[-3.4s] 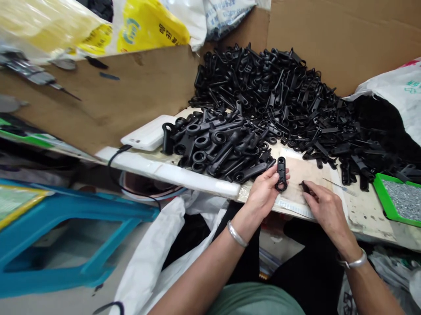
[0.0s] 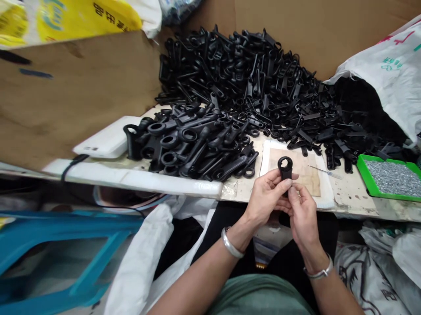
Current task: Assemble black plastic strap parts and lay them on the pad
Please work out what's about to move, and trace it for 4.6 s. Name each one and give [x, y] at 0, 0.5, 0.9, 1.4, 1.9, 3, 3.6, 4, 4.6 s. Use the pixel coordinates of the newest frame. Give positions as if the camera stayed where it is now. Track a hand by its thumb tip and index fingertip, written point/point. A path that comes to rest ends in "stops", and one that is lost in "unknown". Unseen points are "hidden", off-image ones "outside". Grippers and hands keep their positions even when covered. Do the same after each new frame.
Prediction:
black plastic strap body with ring end: [285, 173] [302, 189] [298, 186] hidden hidden [211, 135] stops
black plastic strap body with ring end: hidden hidden hidden hidden [351, 163] [282, 187] [273, 187] [273, 185] [280, 179]
black plastic strap cover: hidden hidden hidden hidden hidden hidden [293, 175] [295, 178] [281, 175]
left hand: [294, 182]/[292, 175] [295, 199]/[308, 194] [291, 197]/[304, 191] [211, 131]/[213, 126] [231, 121]/[233, 124] [282, 178]/[290, 181] [275, 181]/[279, 179] [277, 183]/[279, 177] [286, 194]/[284, 172]
right hand: [293, 186]/[290, 186] [290, 192]/[294, 187] [287, 189]/[290, 181] [339, 157]/[345, 153] [355, 150]/[348, 156] [312, 153]/[312, 157] [295, 159]/[296, 168] [289, 178]/[289, 173] [282, 182]/[279, 172]

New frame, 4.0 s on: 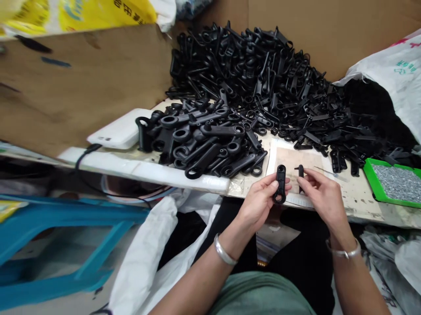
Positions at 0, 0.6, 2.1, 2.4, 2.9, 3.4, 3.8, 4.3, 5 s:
black plastic strap body with ring end: [280, 184] [287, 178] hidden hidden hidden hidden hidden hidden hidden
black plastic strap cover: [301, 178] [289, 173] hidden hidden hidden hidden hidden hidden hidden
black plastic strap body with ring end: hidden hidden hidden [343, 170] [283, 185] [283, 186] [280, 185] [279, 187] [279, 178]
black plastic strap cover: hidden hidden hidden hidden hidden [300, 163] [308, 165] [308, 170] [278, 174]
left hand: [284, 181]/[286, 175] [294, 193]/[291, 171] unknown
right hand: [296, 177]/[296, 172] [289, 181]/[286, 171] [340, 162]/[340, 158] [345, 174]/[339, 165] [299, 147]/[298, 145] [308, 170]/[305, 167] [314, 170]/[314, 169] [313, 174]/[309, 168] [286, 188]/[284, 181]

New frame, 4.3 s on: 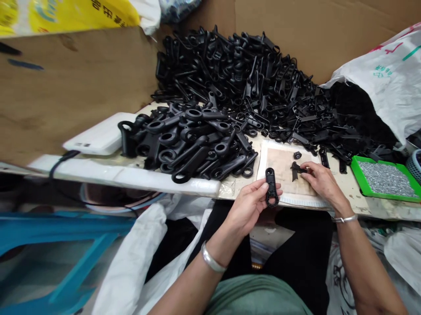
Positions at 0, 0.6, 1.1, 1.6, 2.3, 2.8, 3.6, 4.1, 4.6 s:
black plastic strap body with ring end: [271, 187] [271, 178] [282, 181] [284, 191] [190, 109] [172, 114] stops
black plastic strap cover: [299, 170] [268, 174] [279, 179] hidden hidden hidden hidden hidden hidden
black plastic strap cover: [294, 172] [294, 172] [294, 172] [294, 172] [294, 172] [300, 183] [353, 199] [319, 182] [311, 178]
black plastic strap body with ring end: hidden hidden hidden hidden hidden hidden [340, 145] [309, 184] [309, 183]
left hand: [272, 184]/[277, 181] [275, 186]/[278, 174] [280, 193]/[286, 185] [280, 204]/[288, 193] [214, 113]/[207, 105] [263, 152]/[261, 141] [334, 148]/[337, 152] [315, 179]/[319, 179] [317, 187]/[317, 179]
right hand: [304, 173]/[300, 168] [276, 188]/[275, 181] unknown

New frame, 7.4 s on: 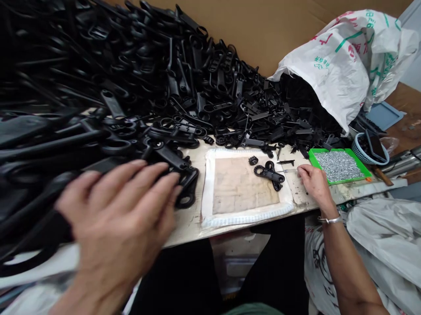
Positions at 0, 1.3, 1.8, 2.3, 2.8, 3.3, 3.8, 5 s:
black plastic strap body with ring end: [268, 174] [247, 202] [250, 201] [251, 199] [256, 201] [57, 149] hidden hidden
black plastic strap cover: [286, 162] [278, 182] [241, 198] [244, 201] [249, 207] hidden hidden hidden
black plastic strap body with ring end: [274, 177] [274, 177] [274, 177] [274, 177] [274, 177] [265, 181] [254, 196] [226, 206]
left hand: [178, 194]/[185, 177] [243, 201]/[252, 204] [242, 207]/[249, 196] [247, 212]/[256, 198] [244, 222]/[255, 213] [23, 171]/[25, 149] [186, 186]/[185, 167] [226, 205]/[230, 197]
right hand: [299, 169]/[293, 173] [284, 186]/[279, 183] [254, 212]/[240, 204] [252, 202]/[250, 184] [249, 203]/[248, 195] [270, 191]/[271, 180] [267, 203]/[262, 200] [278, 147]/[277, 150]

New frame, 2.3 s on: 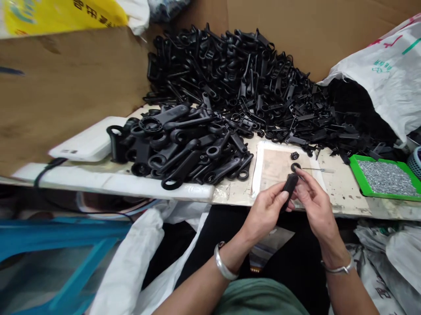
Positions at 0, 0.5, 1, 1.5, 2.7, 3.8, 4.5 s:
black plastic strap body with ring end: [288, 190] [292, 193] [193, 127] hidden hidden hidden hidden
black plastic strap body with ring end: [298, 171] [298, 171] [304, 176] [295, 185] [276, 185] [286, 184] [282, 186]
black plastic strap cover: hidden hidden hidden hidden [320, 152] [289, 179] [285, 180]
left hand: [294, 193]/[300, 185] [288, 202]/[295, 198] [193, 134]/[191, 124] [260, 160]/[259, 148] [280, 182]/[277, 180] [289, 190]/[286, 174] [286, 190]/[285, 178]
right hand: [298, 187]/[296, 172] [294, 188]/[292, 182] [308, 186]/[310, 177] [307, 194]/[302, 190] [320, 148]/[318, 151] [288, 193]/[290, 184] [288, 201]/[286, 186]

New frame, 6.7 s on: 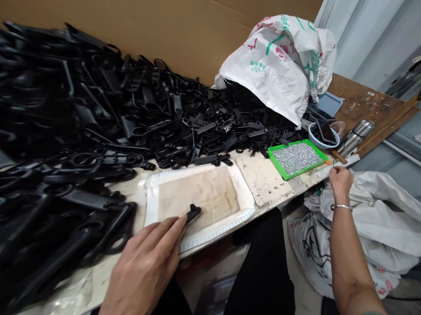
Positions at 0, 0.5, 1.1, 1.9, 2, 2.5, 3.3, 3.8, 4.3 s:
black plastic strap body with ring end: [191, 214] [189, 216] [159, 237] [174, 202] [174, 202] [174, 202] [174, 202] [174, 206] [190, 203]
black plastic strap body with ring end: hidden hidden hidden hidden hidden [78, 247] [122, 248] [164, 214] [179, 218]
black plastic strap body with ring end: hidden hidden hidden hidden hidden hidden [180, 204] [196, 208] [196, 208]
left hand: [177, 238]/[191, 215] [185, 232]/[189, 217] [180, 241]/[178, 219] [72, 258]/[79, 237] [64, 259]/[80, 238] [72, 254]/[80, 234] [115, 240]/[126, 215] [170, 227]/[172, 206] [197, 236]/[199, 222]
right hand: [334, 171]/[332, 169] [327, 161]/[329, 161] [246, 205]/[246, 202] [193, 190]/[192, 196] [162, 207]/[153, 212] [114, 226]/[114, 230] [202, 181]/[194, 195] [212, 202]/[202, 199] [221, 213]/[210, 208]

